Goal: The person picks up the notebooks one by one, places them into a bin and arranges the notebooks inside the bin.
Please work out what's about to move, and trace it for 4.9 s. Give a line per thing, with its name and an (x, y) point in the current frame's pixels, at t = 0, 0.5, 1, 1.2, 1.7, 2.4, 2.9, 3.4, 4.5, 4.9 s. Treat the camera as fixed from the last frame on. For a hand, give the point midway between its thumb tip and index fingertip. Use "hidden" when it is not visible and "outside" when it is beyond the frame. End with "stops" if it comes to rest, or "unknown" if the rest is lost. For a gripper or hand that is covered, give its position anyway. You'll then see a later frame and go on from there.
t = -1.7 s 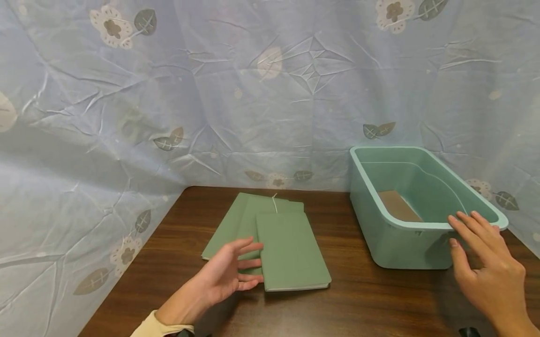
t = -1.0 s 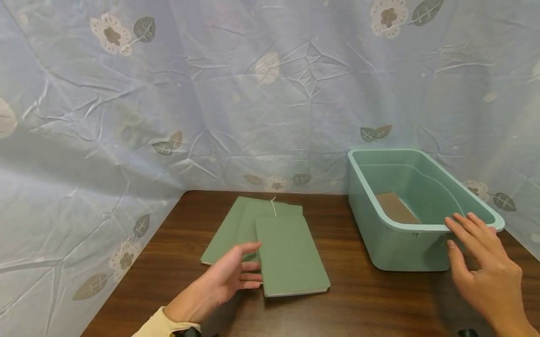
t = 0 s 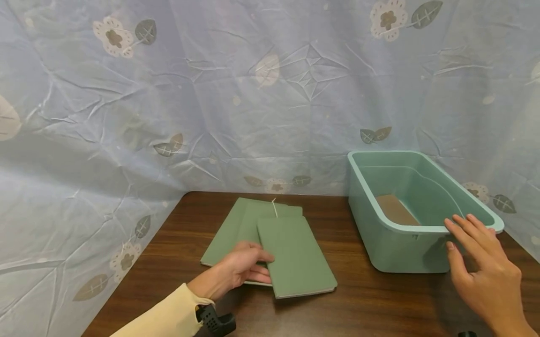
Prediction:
small green notebook: (295, 256) (302, 252) (301, 215) (299, 200) (298, 171) (298, 151) (307, 152) (332, 155) (378, 165) (394, 165)
left hand: (264, 251) (265, 236) (262, 206) (260, 192) (263, 167) (264, 151) (276, 151) (300, 152) (346, 161) (360, 163)

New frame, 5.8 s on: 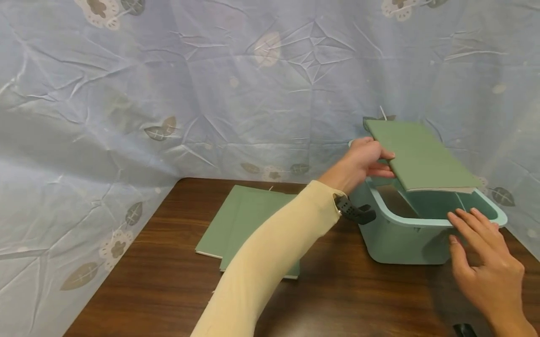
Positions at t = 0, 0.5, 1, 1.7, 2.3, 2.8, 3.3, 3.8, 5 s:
small green notebook: (420, 155) (397, 200) stops
left hand: (377, 156) (347, 139) (349, 137) (361, 150) (334, 160) unknown

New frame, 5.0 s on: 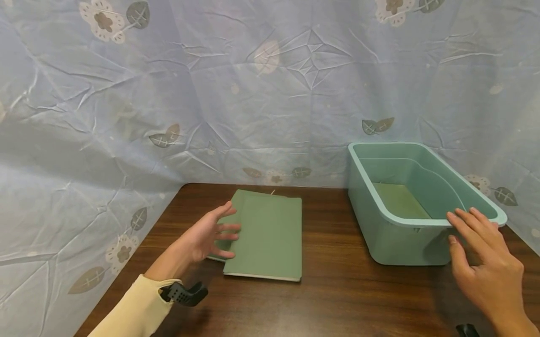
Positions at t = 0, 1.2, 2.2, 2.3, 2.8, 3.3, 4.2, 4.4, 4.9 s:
large green notebook: (267, 235) (267, 235) (266, 237) (265, 237) (269, 236) (276, 232) (287, 196) (289, 183) (300, 158)
left hand: (228, 203) (224, 221) (230, 226) (231, 229) (234, 226) (241, 219) (249, 184) (249, 174) (260, 148)

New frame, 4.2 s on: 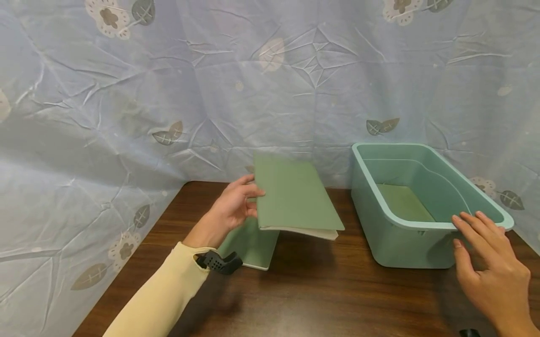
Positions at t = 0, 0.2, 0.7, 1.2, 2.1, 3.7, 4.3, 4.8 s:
large green notebook: (293, 195) (295, 181) (308, 156) (315, 134) (329, 146) (411, 149) (424, 145) (402, 204)
left hand: (252, 182) (252, 172) (264, 147) (273, 129) (285, 140) (369, 146) (380, 144) (356, 146)

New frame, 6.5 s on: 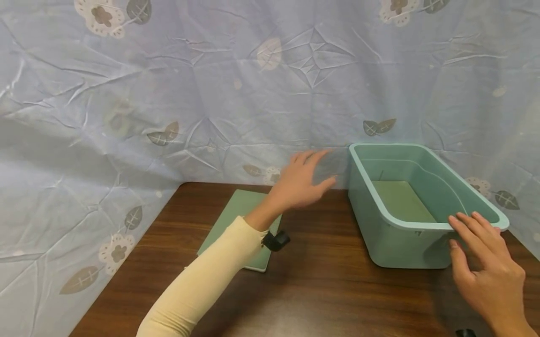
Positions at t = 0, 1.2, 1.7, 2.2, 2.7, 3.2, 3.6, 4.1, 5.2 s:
large green notebook: (238, 210) (238, 210) (238, 210) (238, 210) (238, 210) (238, 210) (238, 210) (238, 210) (252, 227)
left hand: (321, 164) (250, 191) (230, 192) (226, 190) (209, 203) (207, 207) (211, 212) (214, 220) (216, 223)

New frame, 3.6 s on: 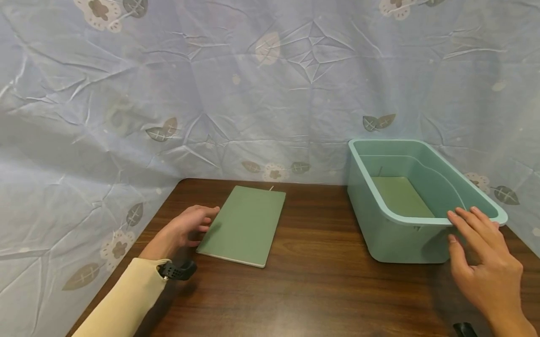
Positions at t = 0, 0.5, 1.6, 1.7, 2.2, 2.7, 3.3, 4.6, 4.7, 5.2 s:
large green notebook: (245, 225) (245, 225) (247, 223) (249, 223) (258, 222) (269, 214) (279, 180) (303, 141) (306, 141) (330, 140)
left hand: (210, 209) (213, 217) (215, 219) (216, 218) (225, 213) (235, 200) (239, 174) (259, 135) (261, 136) (288, 136)

